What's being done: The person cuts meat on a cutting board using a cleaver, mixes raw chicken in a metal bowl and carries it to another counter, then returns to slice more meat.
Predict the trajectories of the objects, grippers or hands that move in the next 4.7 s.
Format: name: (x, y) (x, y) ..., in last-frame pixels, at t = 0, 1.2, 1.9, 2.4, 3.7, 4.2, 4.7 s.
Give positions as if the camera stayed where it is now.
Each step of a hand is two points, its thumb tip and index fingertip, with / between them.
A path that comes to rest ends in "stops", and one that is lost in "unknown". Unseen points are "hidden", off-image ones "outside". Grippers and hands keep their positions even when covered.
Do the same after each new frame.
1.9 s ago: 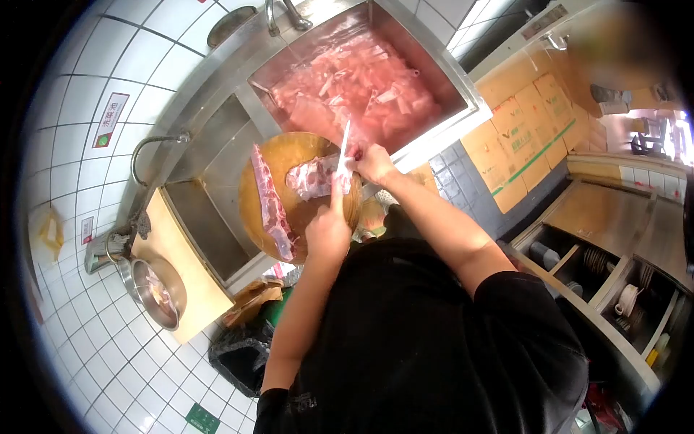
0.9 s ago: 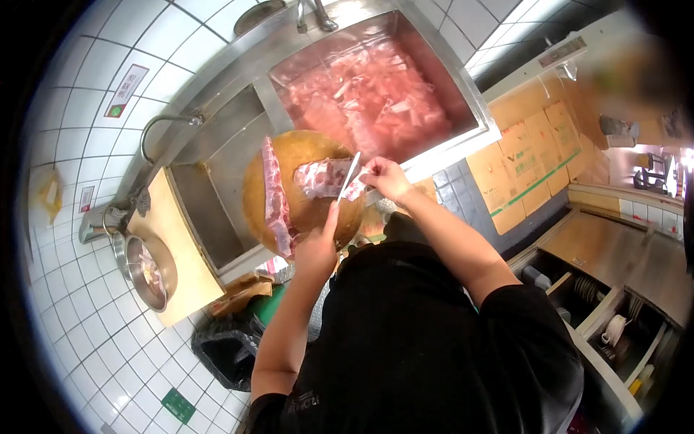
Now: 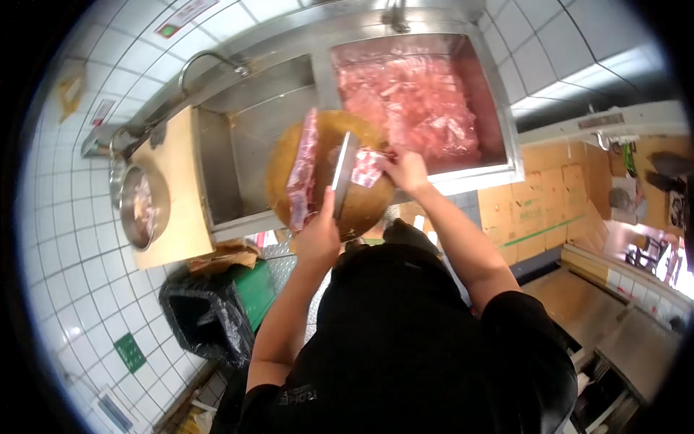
steel cleaver: (343, 176) (364, 161) (348, 158) (367, 130) (348, 138) (255, 166) (236, 209)
short slab of pork ribs: (360, 168) (355, 160) (354, 159) (350, 159) (346, 171) hidden hidden
left hand: (330, 220)/(328, 187) (336, 210)/(349, 174) (324, 204)/(332, 172) (338, 183)/(349, 145) (324, 178)/(334, 143) (264, 212)/(239, 185) (254, 249)/(227, 233)
right hand: (379, 162)/(388, 152) (379, 163)/(389, 155) (392, 155)/(395, 150) (360, 177)/(360, 168) (348, 182)/(346, 169) (419, 111)/(429, 98) (339, 161)/(336, 148)

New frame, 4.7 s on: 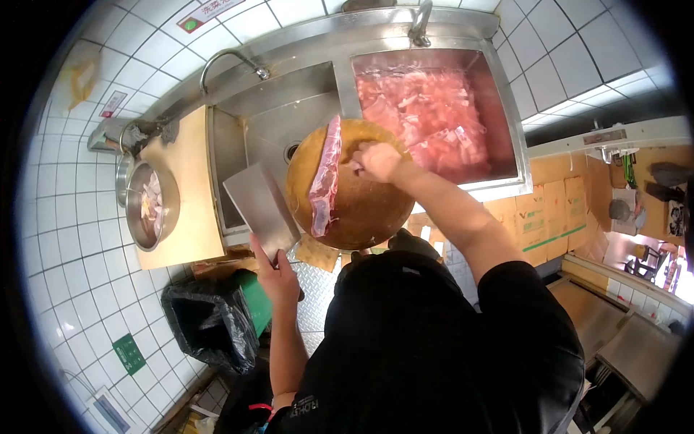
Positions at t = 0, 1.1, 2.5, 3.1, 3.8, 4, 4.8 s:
steel cleaver: (262, 212) (264, 235) (339, 165) (343, 157) (374, 173) (384, 161) (381, 175)
long strip of pork ribs: (326, 178) (337, 175) (363, 162) stops
left hand: (279, 253)/(251, 236) (282, 272)/(253, 255) (330, 227)/(329, 188) (331, 214)/(330, 171) (355, 230)/(362, 192) (363, 220)/(367, 182) (359, 230)/(367, 193)
right hand: (364, 169)/(360, 156) (366, 174)/(370, 158) (420, 198)/(420, 193) stops

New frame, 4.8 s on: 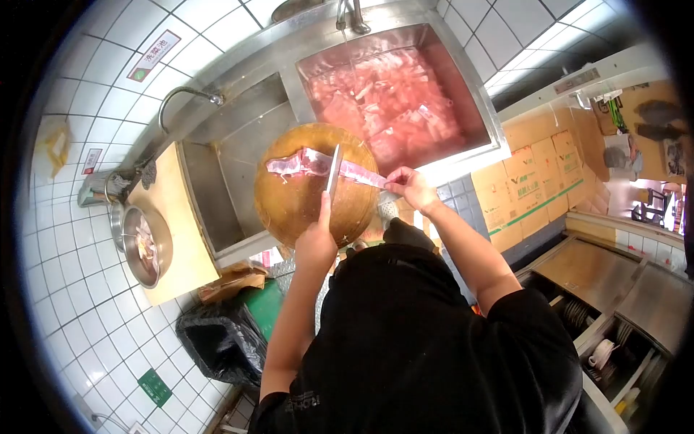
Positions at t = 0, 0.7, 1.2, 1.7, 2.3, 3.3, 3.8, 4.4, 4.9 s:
steel cleaver: (333, 175) (310, 206) (315, 202) (328, 193) (331, 191) (334, 162) (286, 227) (281, 231) (282, 231)
long strip of pork ribs: (323, 166) (300, 164) (300, 164) (300, 164) (300, 164) (300, 164) (300, 164) (300, 164) (297, 181)
thin end piece of pork rib: hidden (345, 196) (336, 185) (342, 177) (343, 174) (353, 172) (329, 193) hidden hidden
left hand: (324, 233)/(322, 195) (307, 252)/(293, 220) (309, 248)/(299, 217) (325, 247)/(315, 206) (328, 250)/(321, 211) (330, 224)/(325, 183) (298, 270)/(277, 246) (294, 271)/(273, 244) (295, 276)/(274, 247)
right hand: (386, 187)/(388, 182) (363, 182)/(350, 183) (353, 194)/(351, 190) (348, 204)/(342, 199) (349, 204)/(344, 198) (371, 204)/(365, 199) (354, 176)/(335, 172) (373, 122)/(372, 109) (307, 191)/(314, 183)

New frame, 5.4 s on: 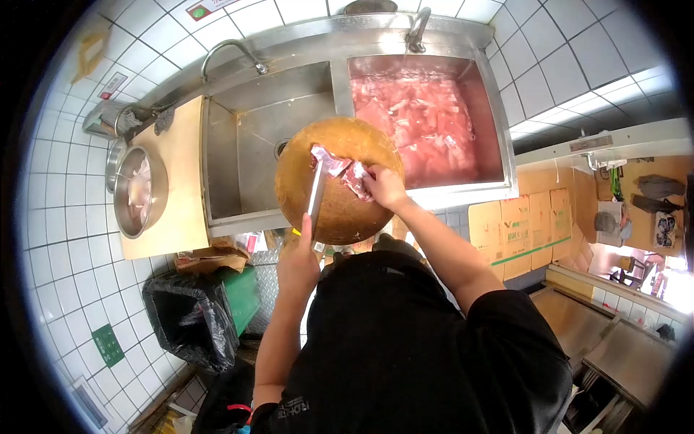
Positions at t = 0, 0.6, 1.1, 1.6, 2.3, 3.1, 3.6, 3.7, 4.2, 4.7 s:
steel cleaver: (316, 197) (328, 188) (362, 155) (374, 95) (341, 160) (370, 156) (356, 185) (357, 180) (327, 185) (299, 203)
long strip of pork ribs: (339, 170) (335, 150) stops
square chunk of pork rib: hidden (380, 182) (370, 171) (370, 171) (371, 173) (369, 175) (370, 178) (370, 179) (353, 171) hidden
left hand: (308, 254)/(305, 217) (308, 228)/(312, 191) (347, 214)/(350, 174) (368, 178)/(346, 136) (331, 197)/(323, 160) (360, 212)/(361, 175) (344, 236)/(342, 194) (344, 230)/(344, 187) (328, 233)/(310, 201) (305, 243)/(284, 214)
right hand: (365, 177)/(367, 174) (383, 187)/(382, 187) (379, 181)/(381, 179) (408, 167)/(410, 166) (375, 186)/(367, 177) (424, 182)/(421, 174) (374, 189)/(366, 182) (374, 189)/(367, 183) (419, 134)/(416, 117) (405, 133)/(401, 123)

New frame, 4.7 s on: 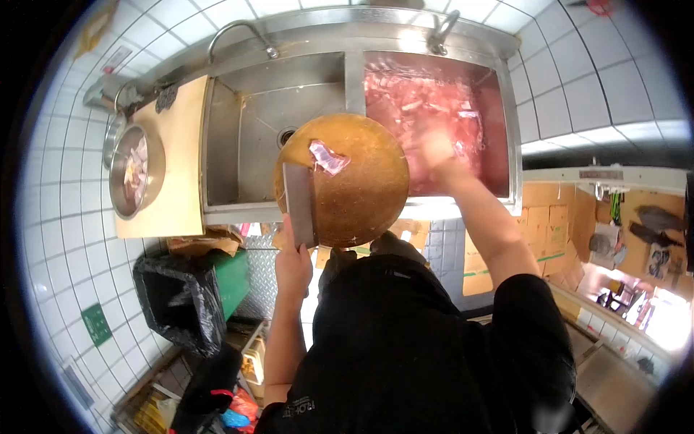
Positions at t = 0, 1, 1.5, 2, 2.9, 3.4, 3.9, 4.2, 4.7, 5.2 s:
steel cleaver: (299, 204) (351, 152) (346, 54) (342, 162) (363, 164) (275, 78) (359, 166) (359, 134) (297, 187) (337, 162)
long strip of pork ribs: (329, 158) (329, 158) (329, 158) (329, 158) (329, 158) (329, 158) (390, 171) (389, 170) hidden hidden
left hand: (302, 246)/(283, 215) (331, 217)/(336, 176) (354, 170)/(319, 114) (329, 205)/(330, 162) (356, 213)/(355, 173) (387, 200)/(364, 163) (354, 209)/(353, 168) (357, 203)/(351, 160) (309, 236)/(293, 200) (333, 213)/(329, 179)
right hand: (417, 140)/(414, 128) (394, 189)/(401, 178) (442, 179)/(447, 173) (374, 191)/(375, 176) (396, 194)/(395, 186) (443, 182)/(445, 176) (378, 197)/(376, 186) (377, 192)/(379, 177) (456, 127)/(456, 127) (442, 174)/(460, 164)

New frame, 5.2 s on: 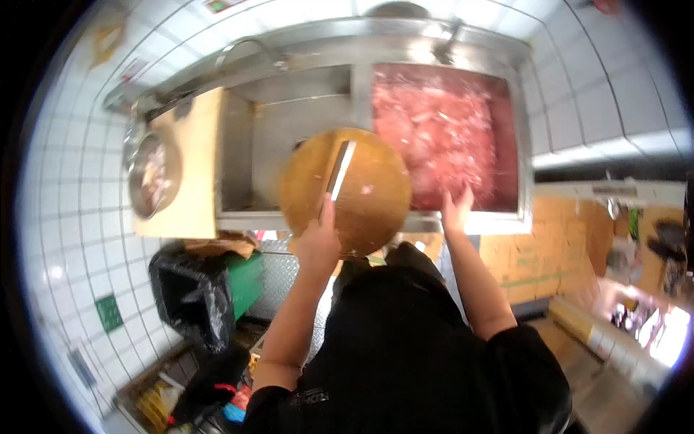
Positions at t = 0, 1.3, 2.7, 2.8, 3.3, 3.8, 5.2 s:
steel cleaver: (337, 177) (345, 191) (345, 191) (345, 191) (345, 191) (345, 191) hidden
left hand: (330, 226)/(326, 194) (270, 264)/(263, 249) (284, 278)/(284, 275) (282, 298)/(281, 301) (264, 328)/(261, 328) (252, 329)/(251, 329) (233, 318)/(234, 321)
right hand: (446, 189)/(465, 178) (386, 199)/(402, 178) (450, 213)/(456, 208) (457, 205)/(467, 199) (327, 210)/(333, 190) (180, 206)/(169, 187) (135, 161)/(141, 155)

